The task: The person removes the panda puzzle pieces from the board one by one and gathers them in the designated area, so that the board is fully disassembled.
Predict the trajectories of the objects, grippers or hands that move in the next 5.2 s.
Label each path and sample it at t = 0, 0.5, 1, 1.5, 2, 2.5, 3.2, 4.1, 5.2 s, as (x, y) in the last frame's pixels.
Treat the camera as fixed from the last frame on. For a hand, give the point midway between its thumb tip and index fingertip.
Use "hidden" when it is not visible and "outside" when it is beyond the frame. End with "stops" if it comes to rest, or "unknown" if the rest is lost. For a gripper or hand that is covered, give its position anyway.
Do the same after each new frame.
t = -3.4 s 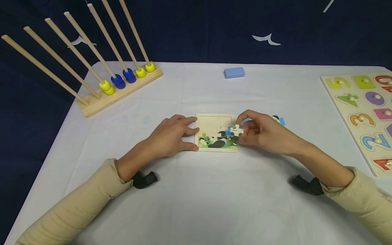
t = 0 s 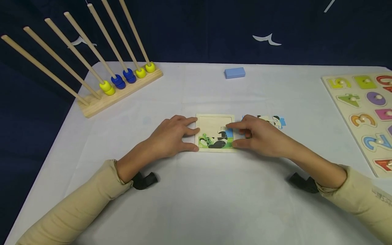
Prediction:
blue puzzle piece with panda arm: (226, 133) (226, 133) (227, 132) (227, 132) (227, 130) (235, 131) (252, 131) (287, 136) (284, 137)
right hand: (234, 137) (229, 137) (230, 134) (231, 133) (233, 132) (241, 133) (257, 134) (292, 139) (289, 139)

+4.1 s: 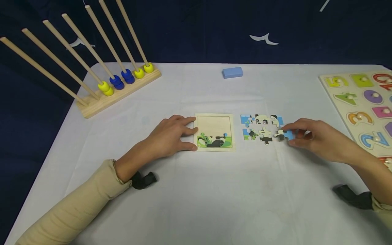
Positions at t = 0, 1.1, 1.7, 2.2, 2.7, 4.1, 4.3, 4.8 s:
right hand: (290, 137) (287, 138) (258, 138) (227, 138) (209, 141) (210, 139) (210, 138) (210, 136)

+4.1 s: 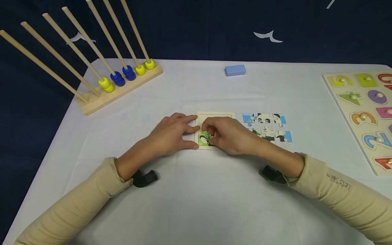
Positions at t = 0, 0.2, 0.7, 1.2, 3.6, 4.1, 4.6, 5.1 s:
green corner puzzle piece with bamboo and panda foot: (205, 139) (205, 139) (205, 139) (205, 139) (253, 151) stops
right hand: (212, 138) (212, 137) (212, 135) (213, 135) (258, 147) (259, 147) (256, 151) (257, 150)

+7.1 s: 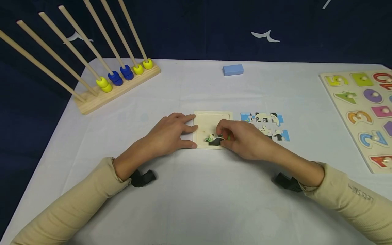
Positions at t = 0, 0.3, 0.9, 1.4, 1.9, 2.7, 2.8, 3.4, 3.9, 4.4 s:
black panda belly puzzle piece: (214, 140) (214, 141) (216, 142) (228, 143) (253, 149) (269, 152) stops
right hand: (226, 141) (227, 138) (227, 140) (239, 143) (264, 148) (281, 151) (281, 150) (278, 149) (275, 145) (244, 141)

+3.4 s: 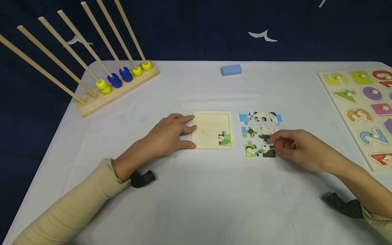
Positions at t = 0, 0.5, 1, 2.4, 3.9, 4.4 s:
green corner puzzle piece with blue tab: (225, 140) (225, 140) (225, 140) (225, 139) (245, 143) hidden
right hand: (277, 148) (274, 145) (243, 140) (232, 138) (250, 139) unknown

